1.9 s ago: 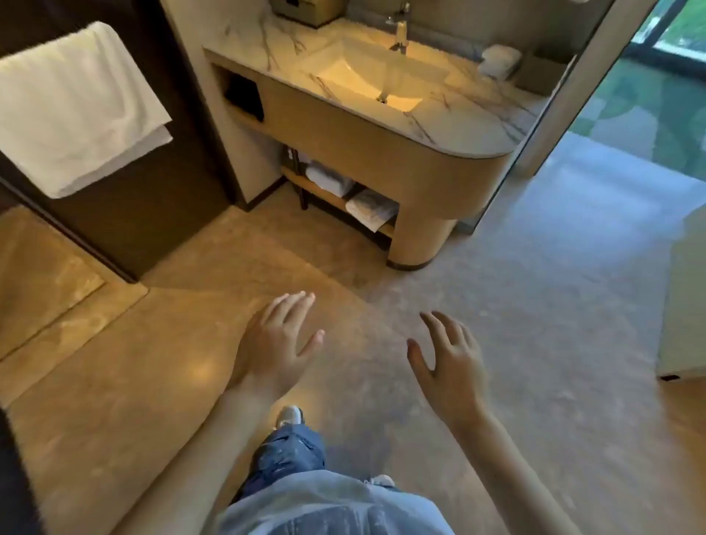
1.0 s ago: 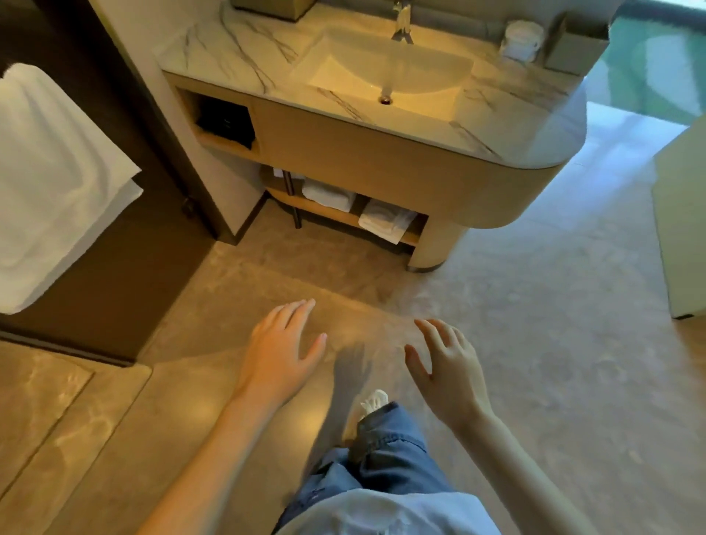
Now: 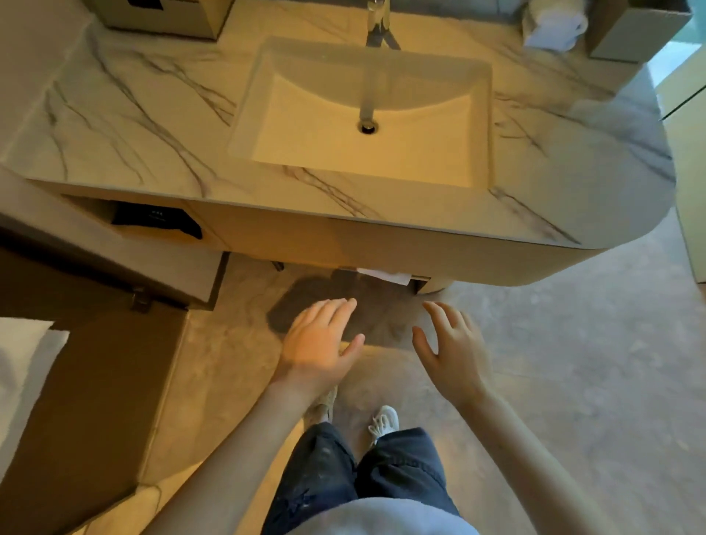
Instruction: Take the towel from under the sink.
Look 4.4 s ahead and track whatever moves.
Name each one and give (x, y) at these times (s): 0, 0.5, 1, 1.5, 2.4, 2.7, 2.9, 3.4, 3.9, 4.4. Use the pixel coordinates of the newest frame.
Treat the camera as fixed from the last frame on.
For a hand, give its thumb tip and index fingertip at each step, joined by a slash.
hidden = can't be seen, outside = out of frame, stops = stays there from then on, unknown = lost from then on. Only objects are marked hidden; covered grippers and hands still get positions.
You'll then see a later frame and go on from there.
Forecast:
white towel: (385, 276) (385, 276) (385, 276) (385, 276) (379, 260) (378, 266) (378, 277) (379, 281) (380, 278) (375, 310)
left hand: (360, 333)/(352, 299) (341, 303)/(340, 281) (353, 315)/(352, 299) (356, 313)/(357, 298) (364, 268)/(364, 260) (363, 275)/(363, 267) (362, 283)/(364, 280) (368, 286)/(369, 273) (371, 280)/(368, 265) (364, 314)/(362, 295)
right hand: (417, 329)/(425, 307) (378, 304)/(388, 290) (371, 318)/(378, 309) (369, 316)/(375, 307) (392, 268)/(393, 265) (391, 275)/(394, 271) (391, 287)/(393, 283) (390, 292)/(401, 281) (389, 285)/(400, 270) (384, 318)/(401, 300)

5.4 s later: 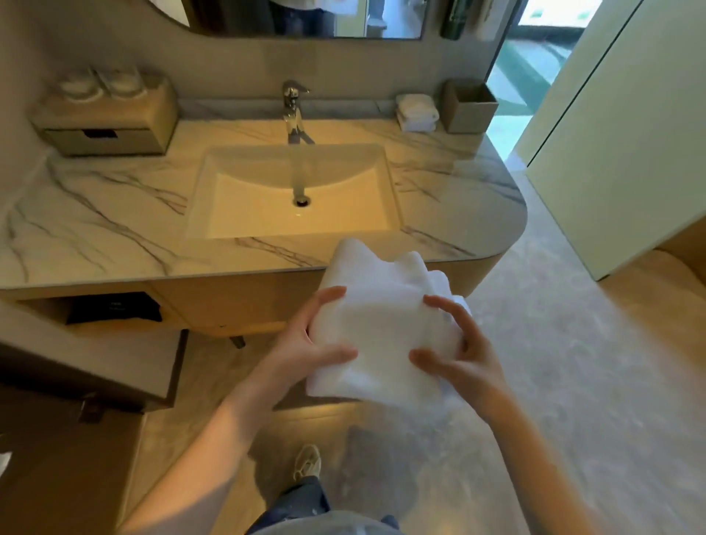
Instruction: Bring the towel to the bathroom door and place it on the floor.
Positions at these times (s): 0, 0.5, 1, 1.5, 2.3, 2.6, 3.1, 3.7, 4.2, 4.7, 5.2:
white towel: (384, 325) (468, 286) outside outside outside outside outside outside outside outside outside
left hand: (358, 353)/(346, 293) (431, 298)/(438, 231) outside outside outside outside outside outside outside outside unknown
right hand: (413, 357)/(427, 303) (482, 319)/(532, 281) outside outside outside outside outside outside outside outside outside

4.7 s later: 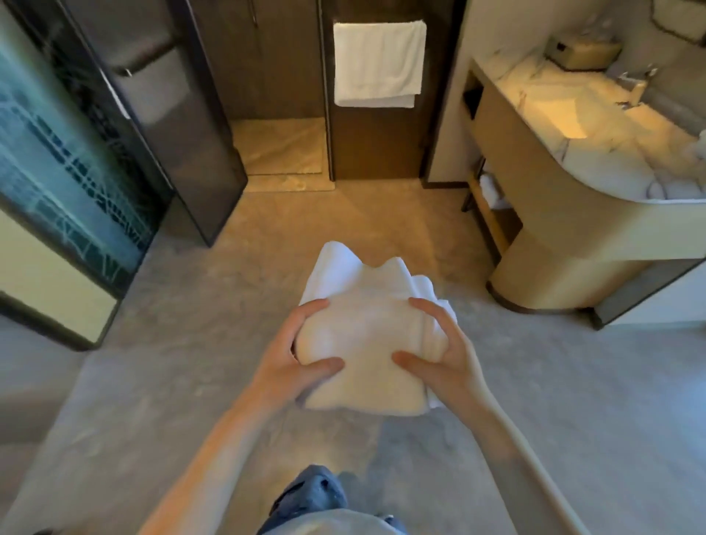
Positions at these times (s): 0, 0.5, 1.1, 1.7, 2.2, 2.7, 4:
white towel: (372, 334) (202, 327) (193, 242) (240, 127) (239, 101) (265, 88) (300, 208)
left hand: (342, 365)/(329, 304) (170, 356)/(157, 301) (169, 260)/(163, 219) (226, 137)/(216, 114) (228, 112)/(222, 92) (254, 98)/(251, 81) (294, 212)/(291, 203)
right hand: (395, 357)/(409, 303) (228, 343)/(239, 290) (211, 257)/(218, 216) (255, 140)/(259, 114) (248, 107)/(254, 90) (273, 96)/(278, 82) (305, 213)/(307, 204)

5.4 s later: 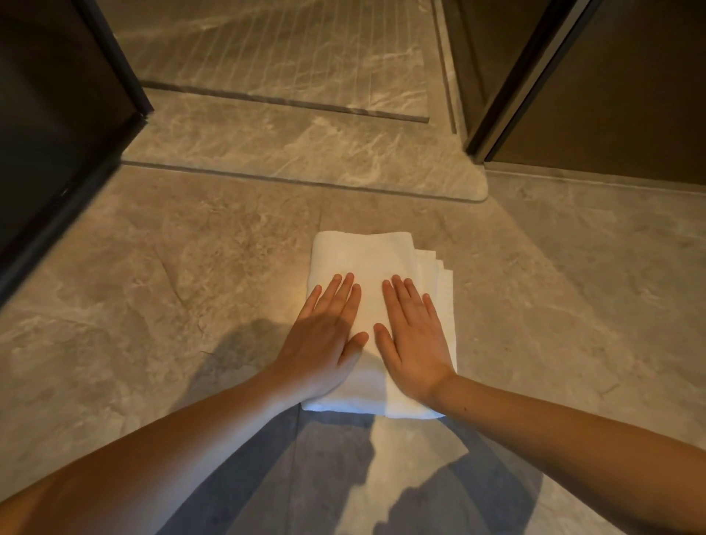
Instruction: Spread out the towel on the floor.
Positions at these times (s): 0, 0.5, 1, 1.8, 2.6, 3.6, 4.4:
white towel: (378, 325) (382, 326) (377, 322) (377, 323) (380, 331) (321, 336) (319, 328)
left hand: (365, 329)/(357, 283) (378, 348)/(365, 295) (393, 393)/(400, 341) (433, 429)/(453, 367) (367, 333)/(376, 299) (178, 360)/(164, 350) (302, 333)/(304, 293)
right hand: (379, 323)/(387, 282) (410, 302)/(416, 267) (428, 343)/(430, 303) (438, 339)/(430, 303) (433, 342)/(435, 294) (394, 365)/(412, 299) (349, 333)/(355, 289)

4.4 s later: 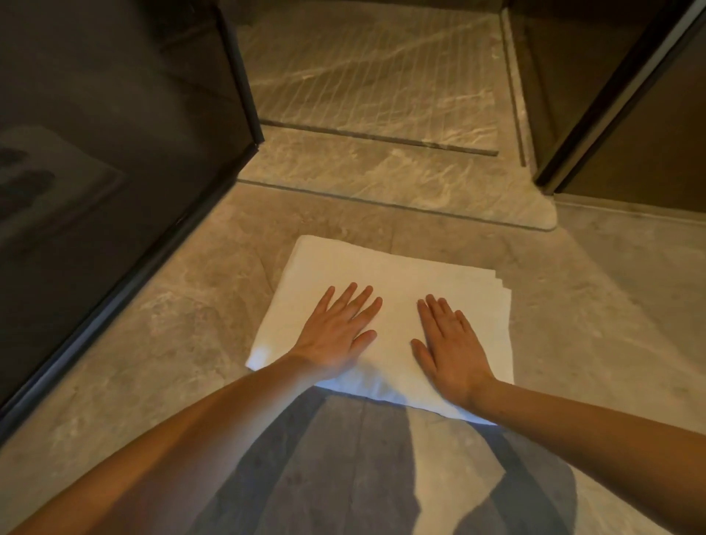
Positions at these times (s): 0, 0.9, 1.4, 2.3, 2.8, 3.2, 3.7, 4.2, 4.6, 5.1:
white towel: (388, 329) (387, 324) (387, 325) (382, 323) (382, 327) (384, 329) (394, 335) (384, 351) (381, 345) (378, 360)
left hand: (373, 330)/(377, 296) (321, 321)/(318, 286) (319, 297)/(320, 269) (318, 248)/(317, 243) (308, 267)/(312, 254) (305, 279)/(312, 258) (354, 337)/(353, 326) (338, 417)/(317, 410) (338, 417)/(317, 415) (326, 434)/(311, 428)
right hand: (415, 336)/(423, 298) (442, 335)/(446, 299) (444, 337)/(449, 300) (442, 336)/(446, 298) (385, 281)/(384, 271) (418, 290)/(415, 280) (428, 352)/(421, 347) (408, 424)/(408, 418) (406, 432)/(405, 425) (412, 452)/(410, 451)

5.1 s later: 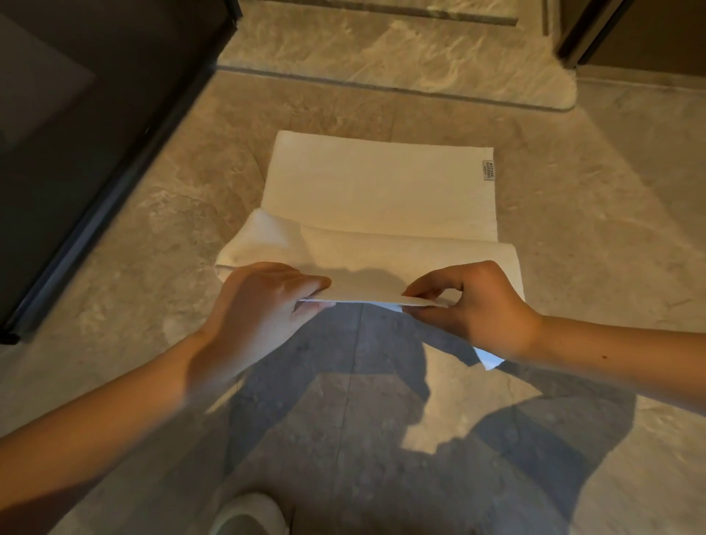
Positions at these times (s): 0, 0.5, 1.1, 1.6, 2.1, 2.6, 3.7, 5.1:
white towel: (375, 229) (375, 273) (379, 252) (392, 196) (396, 177) (396, 186) (397, 203) (390, 232)
left hand: (327, 299)/(312, 296) (335, 365)/(293, 364) (345, 308)/(347, 264) (362, 241)/(365, 199) (356, 219)/(351, 203) (340, 225)/(332, 218) (331, 283)/(309, 283) (372, 325)/(380, 281)
right hand: (408, 310)/(405, 306) (399, 371)/(405, 368) (399, 317)/(397, 261) (413, 255)/(412, 200) (422, 234)/(421, 206) (440, 241)/(434, 223) (448, 280)/(440, 265) (429, 308)/(418, 270)

